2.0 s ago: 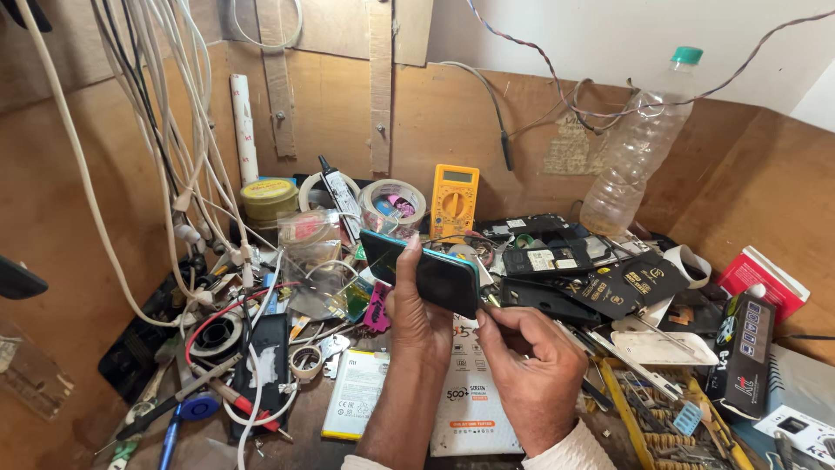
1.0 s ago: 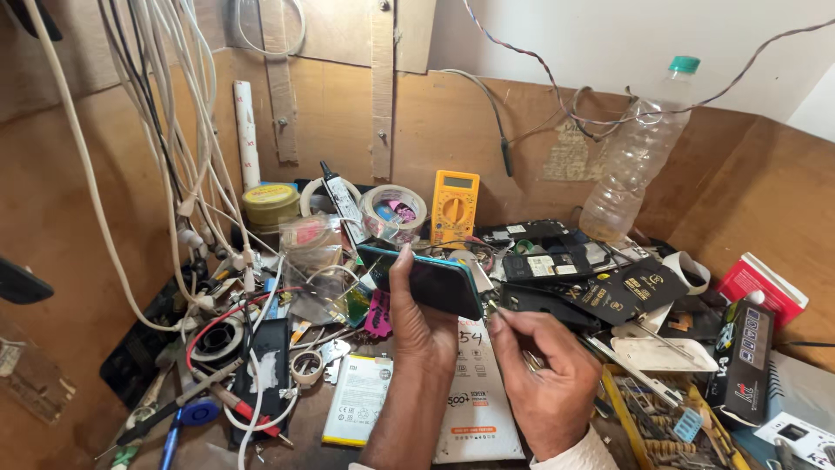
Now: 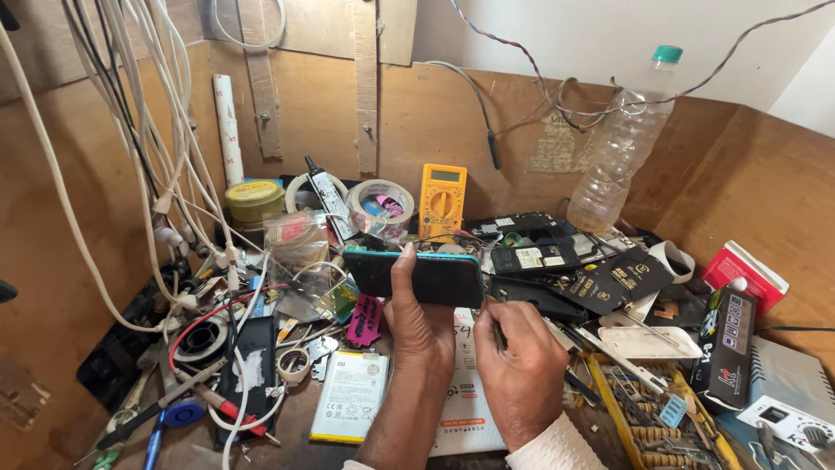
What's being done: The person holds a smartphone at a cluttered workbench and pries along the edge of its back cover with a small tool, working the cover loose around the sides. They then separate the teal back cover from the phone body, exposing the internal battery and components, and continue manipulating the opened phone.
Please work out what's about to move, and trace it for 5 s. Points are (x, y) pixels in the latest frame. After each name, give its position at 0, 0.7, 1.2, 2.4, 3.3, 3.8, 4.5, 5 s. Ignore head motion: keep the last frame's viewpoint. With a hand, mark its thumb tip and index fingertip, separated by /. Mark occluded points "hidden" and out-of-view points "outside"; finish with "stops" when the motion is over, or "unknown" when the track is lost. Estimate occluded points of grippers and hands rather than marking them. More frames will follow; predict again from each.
smartphone body: (416, 278) (418, 279) (427, 272) (459, 287) (481, 309) (482, 308) (480, 306) (492, 306)
teal back cover: (415, 255) (417, 255) (425, 251) (460, 282) (492, 297) (496, 297) (495, 301) (512, 304)
left hand: (409, 252)/(421, 247) (410, 254)/(420, 247) (419, 243)/(434, 240) (456, 268)/(468, 263) (499, 309)/(493, 279) (505, 319)/(499, 279) (505, 323)/(492, 268) (522, 333)/(499, 267)
right hand: (485, 314)/(491, 307) (488, 307)/(494, 306) (489, 316)/(494, 306) (490, 355)/(493, 314) (512, 372)/(539, 302) (519, 373)/(551, 305) (527, 353)/(538, 303) (514, 262)/(507, 248)

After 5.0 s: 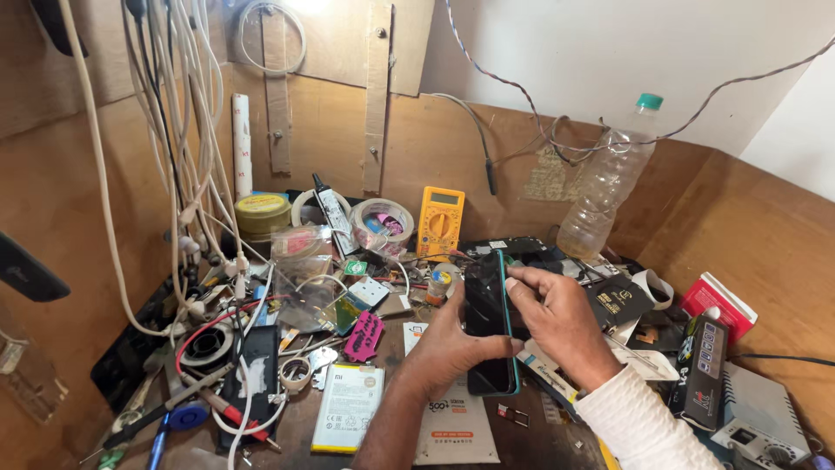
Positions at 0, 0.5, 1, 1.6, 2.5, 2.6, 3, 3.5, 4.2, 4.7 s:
right hand: (509, 283)/(503, 270) (513, 289)/(507, 274) (515, 294)/(507, 277) (511, 288)/(502, 278) (511, 288)/(506, 280) (512, 285)/(506, 280) (511, 281)/(505, 279) (509, 274)/(508, 282) (502, 260)/(490, 255) (512, 278)/(501, 263)

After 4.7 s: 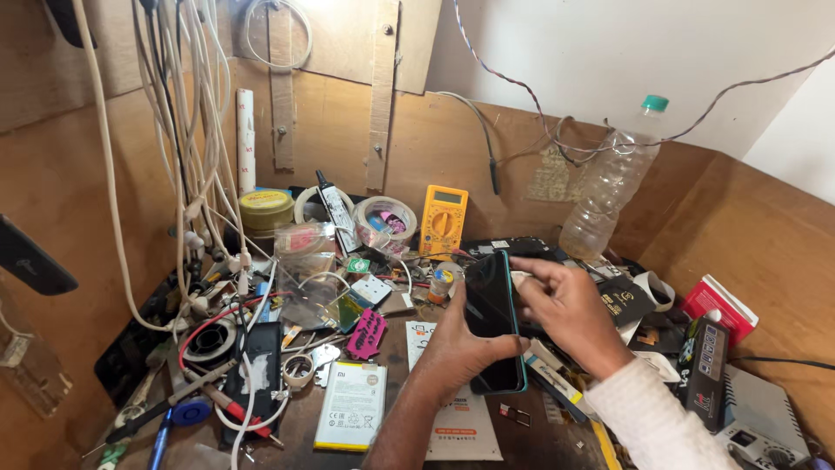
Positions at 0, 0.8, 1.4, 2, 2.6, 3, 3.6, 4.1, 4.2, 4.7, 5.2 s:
smartphone body: (493, 321) (497, 322) (496, 321) (495, 320) (494, 320) (491, 320) (489, 323) (484, 310) (485, 312) (504, 339) (467, 347)
teal back cover: (514, 320) (519, 321) (518, 319) (517, 319) (517, 319) (514, 318) (509, 321) (484, 302) (487, 305) (505, 334) (469, 344)
left hand: (524, 344)/(494, 281) (530, 347)/(496, 277) (530, 345)/(498, 274) (528, 343)/(479, 273) (528, 341)/(497, 273) (525, 344)/(498, 283) (519, 340)/(496, 289) (486, 303)/(488, 292) (484, 304)/(487, 298) (507, 340)/(505, 329) (472, 357)/(465, 317)
right hand: (517, 280)/(506, 264) (519, 297)/(511, 277) (515, 283)/(506, 282) (520, 277)/(510, 285) (511, 272)/(509, 265) (505, 265)/(493, 252) (499, 250)/(493, 256) (526, 335)/(517, 317) (516, 364)/(517, 335) (540, 399)/(533, 368) (501, 400)/(495, 379)

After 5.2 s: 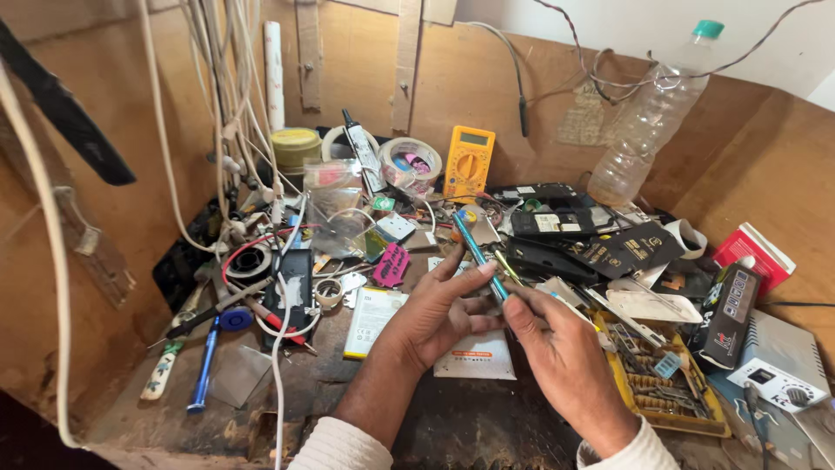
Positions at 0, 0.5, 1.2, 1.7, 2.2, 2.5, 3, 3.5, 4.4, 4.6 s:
left hand: (486, 271)/(482, 242) (479, 277)/(471, 240) (477, 275)/(468, 236) (478, 275)/(472, 235) (479, 276)/(467, 237) (479, 277)/(470, 236) (477, 277)/(470, 238) (466, 263)/(468, 234) stops
right hand: (512, 307)/(508, 294) (486, 313)/(482, 296) (489, 303)/(489, 290) (489, 305)/(488, 291) (498, 303)/(489, 293) (501, 301)/(493, 291) (496, 305)/(488, 290) (550, 296)/(520, 305) (545, 314)/(518, 311) (548, 312)/(523, 309)

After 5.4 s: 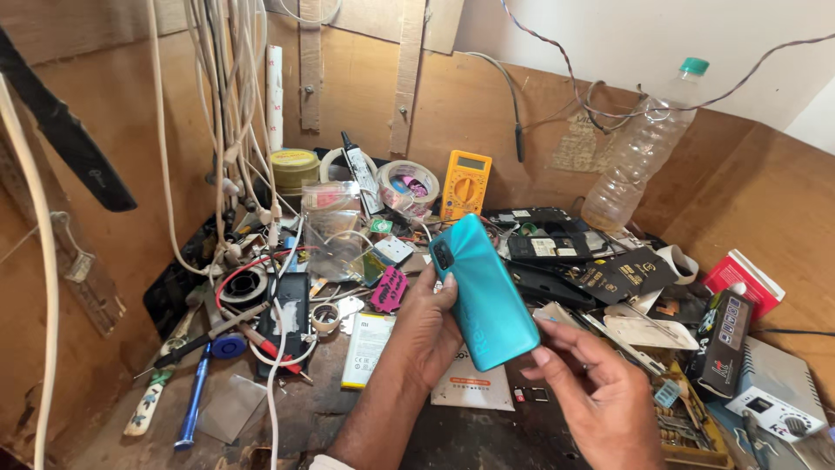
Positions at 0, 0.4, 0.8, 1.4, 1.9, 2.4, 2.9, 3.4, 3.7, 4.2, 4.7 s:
smartphone body: (484, 292) (485, 297) (482, 298) (491, 303) (501, 300) (487, 297) (481, 300) (486, 307) (486, 306) (486, 303) (489, 298)
cutter knife with white and blue label: hidden hidden hidden hidden hidden hidden (569, 342) (569, 342) (562, 332) (556, 290) (503, 262)
left hand: (454, 273)/(462, 246) (460, 280)/(464, 250) (457, 277)/(465, 258) (467, 283)/(476, 267) (519, 288)/(504, 267) (500, 290)/(484, 283) (483, 283)/(477, 274) (484, 289)/(479, 279) (488, 287)/(482, 277) (487, 286)/(449, 249) (487, 288)/(448, 236)
right hand: (544, 353)/(538, 322) (540, 351)/(526, 330) (538, 348)/(518, 330) (518, 354)/(503, 329) (513, 351)/(511, 324) (501, 344)/(498, 319) (556, 309)/(542, 301) (582, 307)/(583, 303) (558, 327)/(572, 320) (548, 285)/(548, 278) (481, 236)/(477, 233)

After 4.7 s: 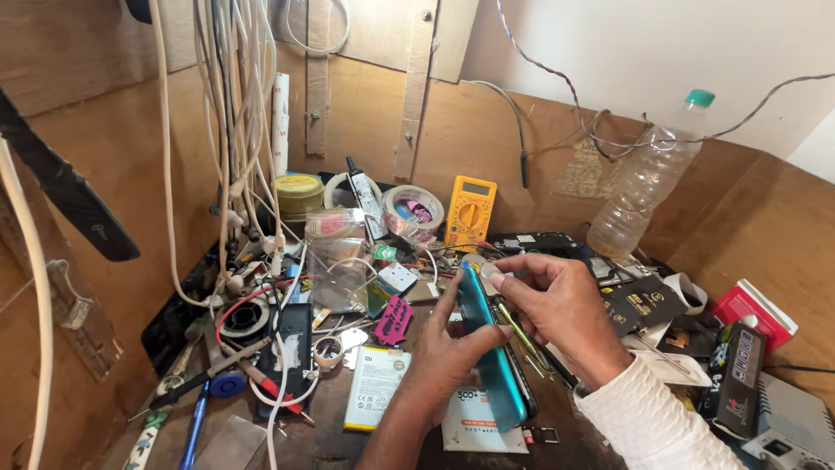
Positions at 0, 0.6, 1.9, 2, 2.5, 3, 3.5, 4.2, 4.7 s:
smartphone body: (504, 345) (503, 347) (509, 360) (515, 362) (525, 367) (536, 357) (531, 372) (515, 381) (492, 390)
teal back cover: (493, 345) (493, 349) (500, 361) (506, 363) (516, 366) (514, 362) (480, 375) (460, 370) (441, 358)
cutter knife with white and blue label: (522, 313) (514, 315) (586, 422) (595, 425) (601, 421) (610, 413) (619, 423) (602, 432) (572, 448)
left hand: (503, 336)/(459, 275) (501, 339)/(458, 274) (518, 347)/(463, 288) (525, 344)/(465, 288) (539, 348)/(500, 307) (537, 345)/(503, 311) (497, 320)/(507, 332) (477, 318)/(490, 333) (461, 331)/(471, 341)
right hand: (495, 279)/(490, 274) (489, 284)/(487, 280) (541, 403)/(527, 408) (553, 402)/(534, 408) (561, 399)/(541, 404) (564, 384)/(553, 380) (575, 388)/(556, 388) (558, 403)/(547, 408) (524, 421)/(521, 425)

